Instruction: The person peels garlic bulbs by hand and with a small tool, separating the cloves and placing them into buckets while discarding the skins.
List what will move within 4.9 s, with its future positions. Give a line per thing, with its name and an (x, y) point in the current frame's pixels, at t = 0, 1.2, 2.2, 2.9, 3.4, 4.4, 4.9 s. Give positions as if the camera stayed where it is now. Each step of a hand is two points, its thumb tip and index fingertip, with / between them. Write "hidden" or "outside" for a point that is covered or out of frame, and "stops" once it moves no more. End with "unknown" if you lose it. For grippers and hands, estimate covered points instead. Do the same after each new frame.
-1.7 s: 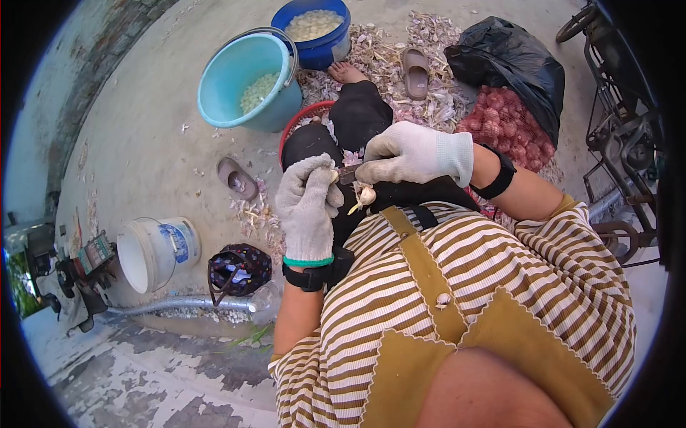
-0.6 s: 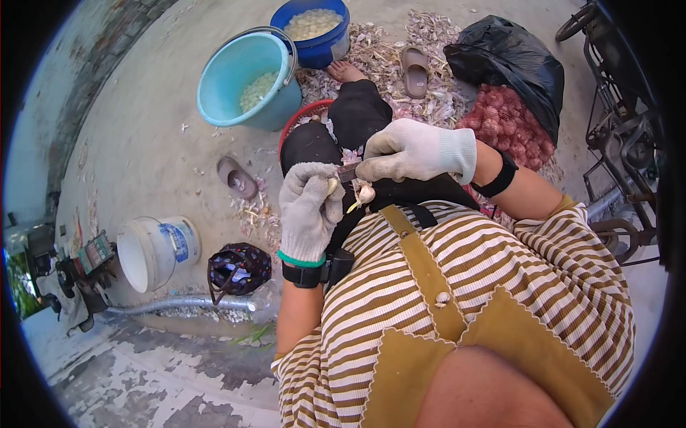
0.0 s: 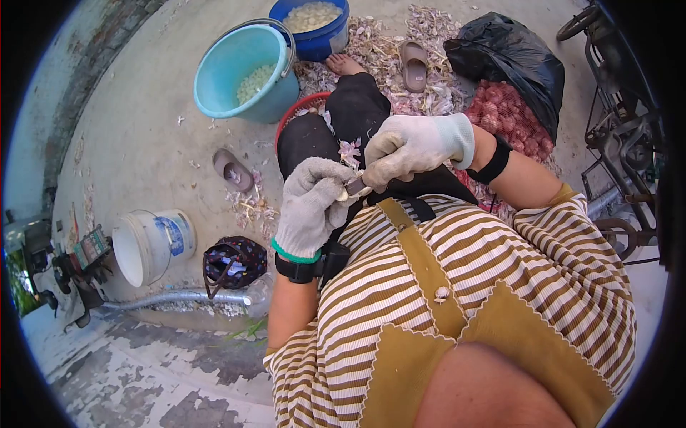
small metal peeling tool: (356, 185) (368, 165) (346, 146) (348, 152) (348, 157) (350, 165) (344, 159)
garlic clove: (343, 195) (309, 148) (324, 155) (329, 160) (332, 163) (339, 173) (328, 161)
left hand: (339, 175)/(347, 174) (298, 141)/(313, 130) (307, 148)/(317, 148) (319, 150)/(325, 158) (324, 155)/(331, 159) (330, 165)/(336, 168) (319, 144)/(336, 142)
right hand: (371, 184)/(382, 190) (380, 176)/(393, 170) (354, 155)/(368, 145) (363, 158)/(374, 146) (363, 158)/(371, 149) (365, 163)/(373, 154) (359, 157)/(359, 157)

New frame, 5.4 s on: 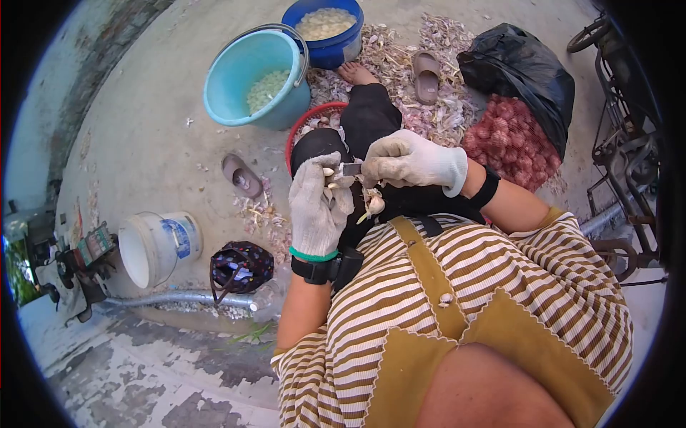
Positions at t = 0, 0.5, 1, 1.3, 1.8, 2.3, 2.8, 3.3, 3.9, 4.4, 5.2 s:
small metal peeling tool: (352, 169) (394, 125) (408, 127) (399, 135) (402, 134) (437, 88) (361, 73) hidden hidden (326, 65) (380, 93)
garlic bulb: (376, 204) (376, 204) (376, 204) (375, 185) (372, 151) (360, 76) hidden hidden hidden (325, 74) (361, 107)
garlic clove: (328, 171) (243, 109) hidden hidden hidden hidden hidden hidden hidden hidden hidden
left hand: (311, 163)/(334, 157) (226, 108)/(240, 97) (265, 121)/(263, 114) (380, 209)/(369, 200) (370, 191)/(368, 178) (330, 162)/(323, 148) (328, 169)/(321, 145) (285, 182)/(277, 161) (284, 177)/(275, 159) (299, 160)/(291, 143) (364, 128)/(351, 106)
right hand: (366, 171)/(373, 183) (403, 126)/(405, 150) (416, 129)/(414, 151) (403, 141)/(402, 159) (409, 138)/(402, 162) (436, 93)/(432, 104) (363, 80)/(370, 78) (316, 95)/(321, 92) (330, 101)/(331, 100) (329, 77)/(333, 76) (357, 102)/(355, 109)

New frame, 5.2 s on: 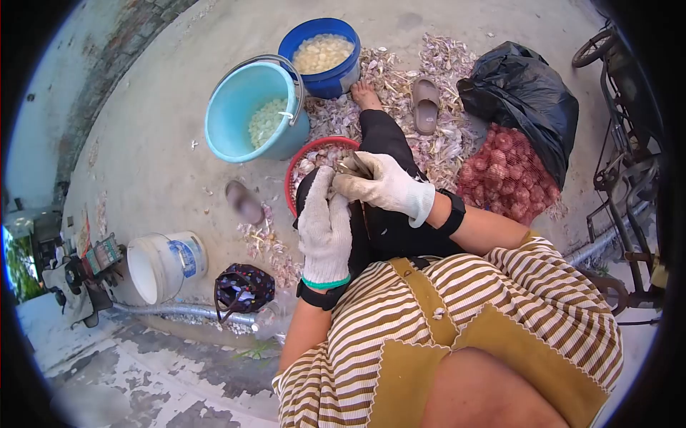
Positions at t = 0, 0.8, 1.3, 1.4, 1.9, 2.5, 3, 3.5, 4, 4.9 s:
small metal peeling tool: (357, 167) (377, 193) (375, 183) (376, 181) (366, 221) (347, 225) (349, 229) (353, 225) (347, 233) (349, 230)
garlic bulb: (338, 184) (352, 224) (357, 221) (360, 220) (360, 249) stops
garlic clove: hidden hidden (331, 224) (315, 219) (318, 226) (331, 232) (342, 242) (329, 238) (333, 235) (332, 232)
left hand: (344, 197)/(332, 173) (363, 230)/(347, 210) (343, 222)/(332, 217) (313, 219)/(313, 210) (308, 219)/(317, 214) (316, 221)/(326, 223) (332, 232)/(338, 234) (315, 233)/(324, 223) (318, 230)/(324, 219) (322, 234)/(319, 218)
right hand: (333, 181)/(334, 181) (357, 207)/(353, 224) (361, 190)/(355, 227) (367, 187)/(361, 224) (362, 237)/(375, 230) (361, 234)/(372, 217) (373, 234)/(377, 222) (369, 234)/(380, 222) (363, 241)/(366, 229) (364, 237)/(370, 229)

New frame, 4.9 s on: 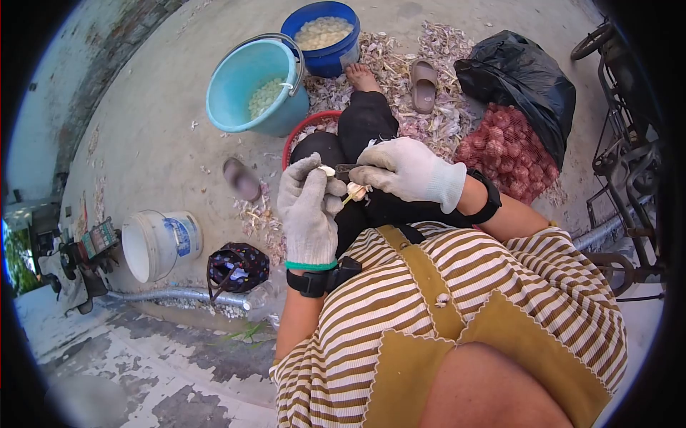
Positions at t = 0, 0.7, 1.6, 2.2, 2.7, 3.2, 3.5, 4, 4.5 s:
small metal peeling tool: (345, 171) (346, 178) (346, 181) (348, 181) (346, 191) (342, 177) (338, 179) (339, 178) (344, 176)
garlic clove: (327, 170) (329, 178) (333, 181) (337, 181) (332, 186) (317, 179) (321, 179) (325, 178) (315, 180)
left hand: (316, 171)/(315, 157) (322, 179)/(321, 163) (324, 181)/(327, 167) (308, 180)/(306, 159) (324, 185)/(341, 173) (304, 180)/(312, 165) (309, 180)/(316, 167) (314, 179)/(318, 169) (300, 178)/(312, 168)
right hand: (360, 176)/(366, 173) (360, 182)/(364, 182) (362, 182)/(365, 182) (366, 184)/(362, 186) (362, 191)/(358, 192) (359, 186)/(361, 177) (356, 185)/(358, 178) (352, 182)/(356, 188) (357, 186)/(362, 180)

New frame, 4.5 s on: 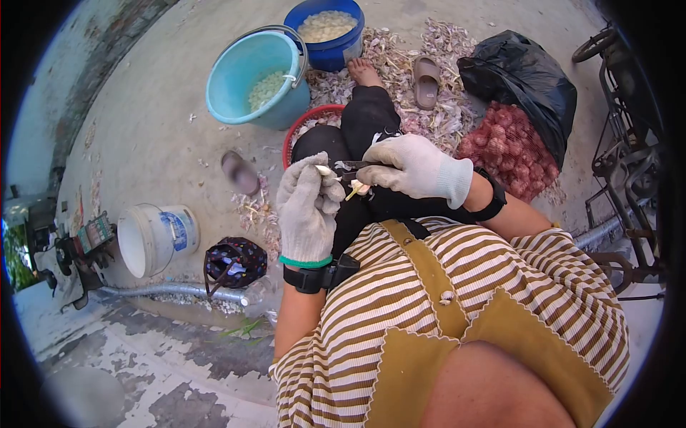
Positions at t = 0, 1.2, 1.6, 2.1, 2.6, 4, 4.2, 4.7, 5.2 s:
small metal peeling tool: (353, 167) (385, 136) (386, 131) (368, 122) (360, 144) (356, 144) (352, 149) (338, 155) (352, 151)
garlic bulb: (360, 186) hidden (348, 159) (357, 159) (355, 181) (330, 168) (330, 172) (343, 188) (337, 163)
left hand: (308, 167)/(320, 158) (368, 192)/(360, 181) (348, 163)/(355, 160) (345, 174)/(323, 145) (332, 168)/(321, 149) (350, 172)/(338, 160) (352, 178)/(338, 167) (338, 185)/(320, 157) (325, 167)/(318, 154)
right hand: (366, 178)/(370, 172) (392, 140)/(389, 153) (394, 132)/(387, 156) (367, 129)/(362, 165) (358, 147)/(339, 163) (336, 157)/(336, 176) (333, 164)/(335, 177) (330, 167)/(348, 202) (326, 163)/(323, 165)

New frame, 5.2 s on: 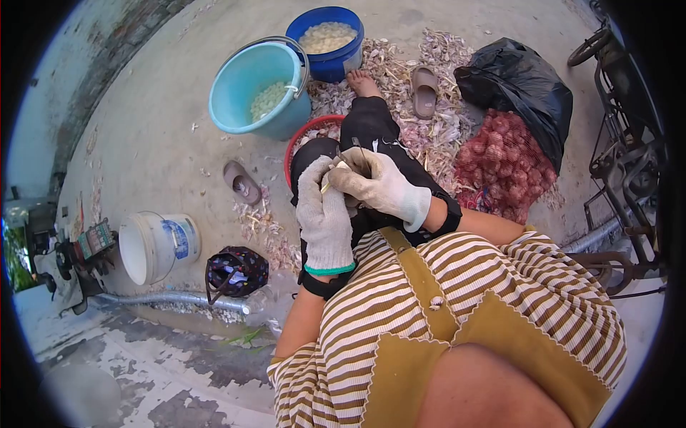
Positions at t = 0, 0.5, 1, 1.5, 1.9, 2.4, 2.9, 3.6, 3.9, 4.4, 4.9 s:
small metal peeling tool: (355, 159) (342, 164) (344, 136) (346, 137) (345, 144) (352, 179) (350, 179) (347, 178) (343, 179) (362, 139) (344, 183)
garlic bulb: (340, 171) (324, 168) (326, 167) (341, 174) (329, 179) (325, 186) (329, 190) (319, 184) (321, 184) (323, 200) (324, 187)
left hand: (329, 175)/(322, 163) (314, 173)/(313, 163) (300, 162)/(302, 148) (286, 174)/(291, 154) (324, 178)/(329, 163) (316, 182)/(321, 168) (338, 188)/(332, 180) (316, 185)/(313, 172) (322, 186)/(315, 173) (322, 202)/(321, 184) (325, 190)/(319, 175)
right hand: (330, 171)/(327, 174) (322, 176)/(325, 177) (319, 145)/(314, 160) (343, 142)/(318, 190) (324, 159)/(328, 173) (364, 189)/(372, 176) (372, 188)/(375, 182) (358, 191)/(376, 176) (362, 187)/(371, 176) (372, 150)/(384, 145) (372, 188)/(376, 181)

